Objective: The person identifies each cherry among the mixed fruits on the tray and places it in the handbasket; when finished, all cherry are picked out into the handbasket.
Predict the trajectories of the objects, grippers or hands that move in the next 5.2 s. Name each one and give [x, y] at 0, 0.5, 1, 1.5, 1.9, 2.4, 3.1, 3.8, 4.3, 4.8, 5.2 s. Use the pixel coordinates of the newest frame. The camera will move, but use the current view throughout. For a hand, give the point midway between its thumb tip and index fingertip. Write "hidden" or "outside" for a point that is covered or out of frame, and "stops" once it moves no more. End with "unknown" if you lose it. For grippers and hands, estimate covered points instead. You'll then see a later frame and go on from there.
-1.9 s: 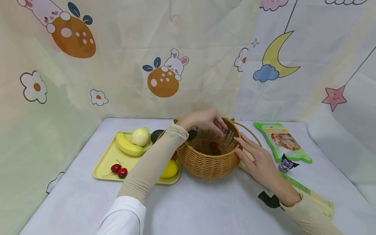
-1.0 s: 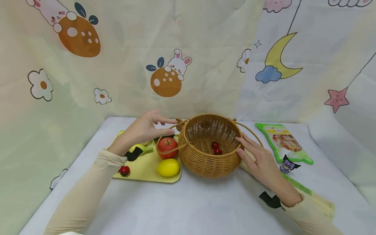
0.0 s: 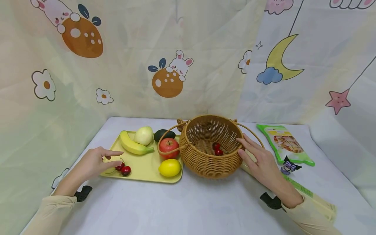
red cherry: [120, 166] [120, 166] [121, 164] [121, 164] [120, 165] [115, 161] [137, 146] [179, 131] [209, 129] [222, 131] [226, 135]
left hand: [123, 159] [122, 165] [123, 165] [124, 166] [123, 166] [118, 162] [139, 147] [182, 132] [211, 130] [226, 132] [229, 137]

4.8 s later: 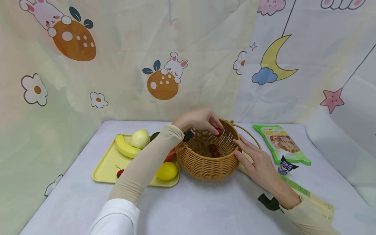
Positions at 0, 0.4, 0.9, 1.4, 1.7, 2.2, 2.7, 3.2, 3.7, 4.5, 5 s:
red cherry: [219, 132] [222, 136] [222, 137] [223, 150] stops
left hand: [222, 133] [225, 138] [226, 138] [225, 138] [225, 138] [227, 132] [196, 122] [145, 147] [121, 170] [125, 176] [125, 177]

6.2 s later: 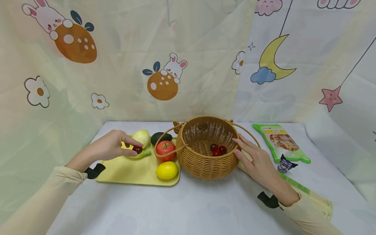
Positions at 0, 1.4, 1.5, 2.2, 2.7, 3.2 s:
red cherry: [137, 149] [213, 131] [216, 132] [220, 138] [211, 154] [211, 154]
left hand: [140, 153] [216, 133] [218, 133] [224, 140] stops

